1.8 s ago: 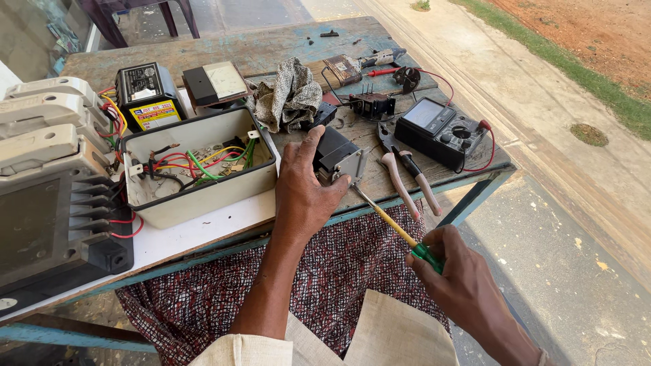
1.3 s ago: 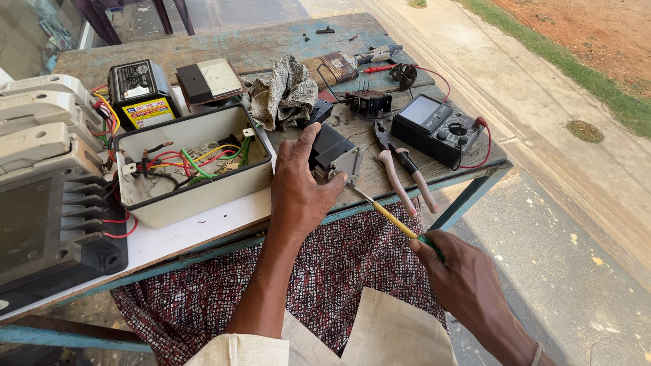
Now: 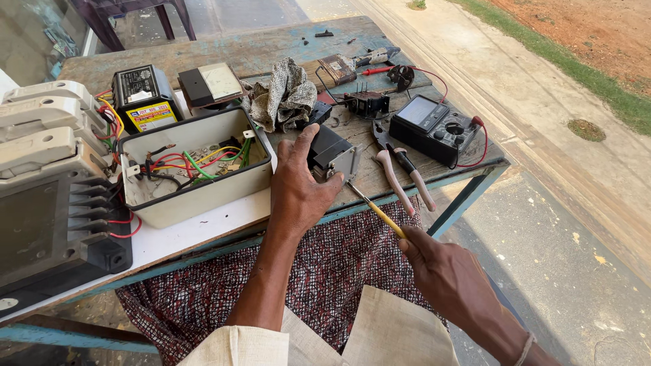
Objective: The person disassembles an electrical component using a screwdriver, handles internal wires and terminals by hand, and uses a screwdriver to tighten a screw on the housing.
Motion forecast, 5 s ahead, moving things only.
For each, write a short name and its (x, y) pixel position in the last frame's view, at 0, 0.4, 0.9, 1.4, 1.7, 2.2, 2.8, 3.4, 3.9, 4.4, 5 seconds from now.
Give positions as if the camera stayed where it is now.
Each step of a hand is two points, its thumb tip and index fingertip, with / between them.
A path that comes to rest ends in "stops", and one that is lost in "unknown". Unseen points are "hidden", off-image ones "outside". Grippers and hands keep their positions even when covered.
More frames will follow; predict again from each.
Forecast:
black contactor block with metal base: (331, 154) (328, 154) (330, 158) (329, 156) (330, 155) (333, 160) (333, 161) (333, 159) (346, 160) (342, 157) (342, 157)
yellow screwdriver with green handle: (392, 225) (393, 224) (383, 245) (383, 240) (383, 241) (385, 243) (385, 242) (379, 244) (393, 248) (389, 242) (389, 244)
left hand: (340, 176)/(314, 124) (339, 179)/(314, 127) (341, 174)/(311, 127) (340, 168)/(308, 125) (340, 170)/(309, 125) (346, 183)/(318, 129) (346, 183)/(319, 130) (347, 180)/(318, 126) (356, 183)/(329, 127) stops
right hand: (405, 245)/(401, 239) (405, 238)/(399, 248) (398, 263)/(389, 267) (397, 259)/(392, 254) (397, 259)/(392, 255) (400, 267)/(397, 256) (399, 267)/(403, 258) (395, 271)/(386, 243) (404, 278)/(404, 259) (400, 270)/(395, 245) (397, 271)/(396, 248)

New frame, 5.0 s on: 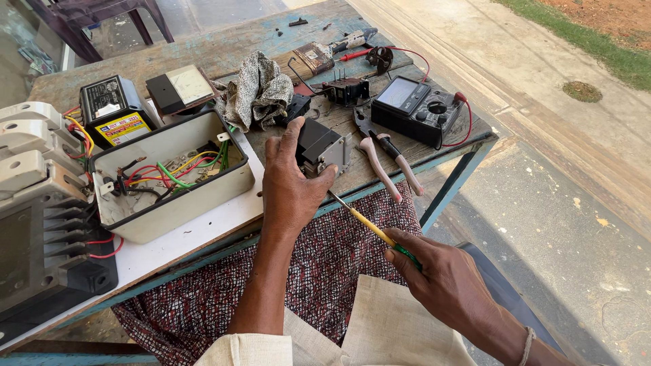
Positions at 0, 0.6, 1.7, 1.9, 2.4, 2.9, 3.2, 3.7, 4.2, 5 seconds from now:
yellow screwdriver with green handle: (378, 232) (377, 230) (373, 225) (372, 224) (390, 214) (378, 208) (377, 208) (378, 205) (375, 202) (394, 188)
left hand: (335, 170)/(302, 116) (334, 169)/(301, 117) (335, 165)/(302, 112) (332, 165)/(299, 113) (333, 168)/(298, 117) (339, 160)/(300, 117) (338, 160)/(299, 117) (338, 165)/(299, 116) (335, 166)/(299, 117) (344, 152)/(308, 114)
right hand: (387, 259)/(386, 235) (390, 256)/(384, 234) (390, 243)/(388, 241) (392, 236)/(374, 249) (410, 238)/(401, 234) (387, 233)/(387, 221) (384, 233)/(386, 215) (387, 235)/(391, 214) (388, 212)/(373, 226) (407, 213)/(409, 194)

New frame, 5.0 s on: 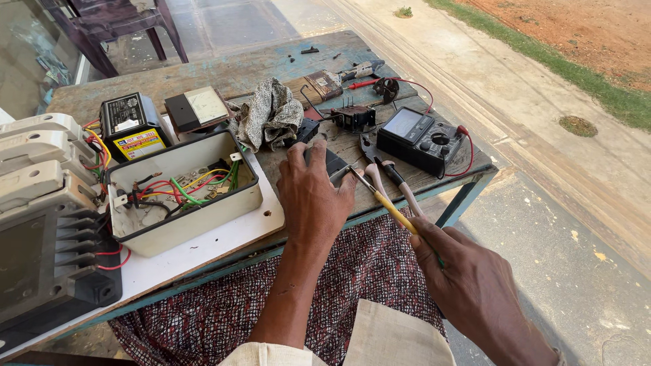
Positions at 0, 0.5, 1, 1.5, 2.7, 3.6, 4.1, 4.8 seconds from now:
black contactor block with metal base: (330, 166) (329, 166) (330, 166) (332, 164) (329, 163) (325, 162) (326, 162) (314, 174)
yellow screwdriver with green handle: (400, 217) (400, 218) (399, 219) (399, 212) (397, 212) (396, 212) (397, 212) (373, 194)
left hand: (353, 178)/(321, 141) (350, 180)/(322, 144) (350, 180)/(322, 144) (349, 180)/(316, 142) (349, 178)/(338, 152) (347, 177)/(341, 157) (350, 178)/(342, 158) (329, 196)/(345, 161)
right hand: (412, 242)/(414, 223) (412, 249)/(415, 220) (410, 252)/(413, 220) (413, 244)/(414, 212) (408, 247)/(414, 216) (410, 223)/(393, 232) (418, 242)/(415, 228) (385, 216)/(390, 203)

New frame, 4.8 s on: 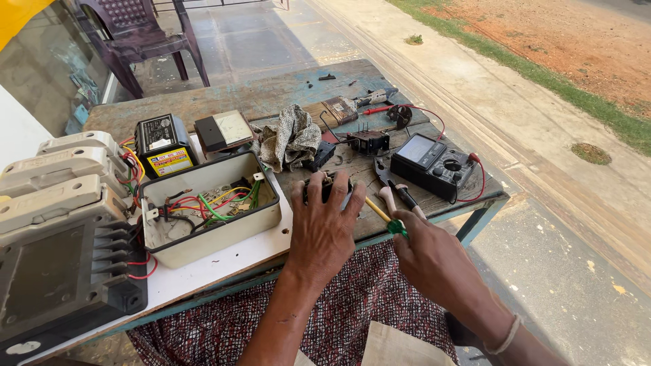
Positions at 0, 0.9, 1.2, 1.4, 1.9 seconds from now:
black contactor block with metal base: (328, 195) (325, 213) (323, 213) (324, 213) (324, 207)
yellow screwdriver with green handle: (384, 216) (340, 176) stops
left hand: (342, 217)/(358, 184) (331, 235)/(294, 187) (329, 238)/(290, 184) (332, 239)/(293, 182) (336, 239)/(313, 177)
right hand: (395, 238)/(399, 225) (326, 240)/(333, 185) (329, 236)/(329, 188) (326, 239)/(326, 192) (330, 236)/(330, 187)

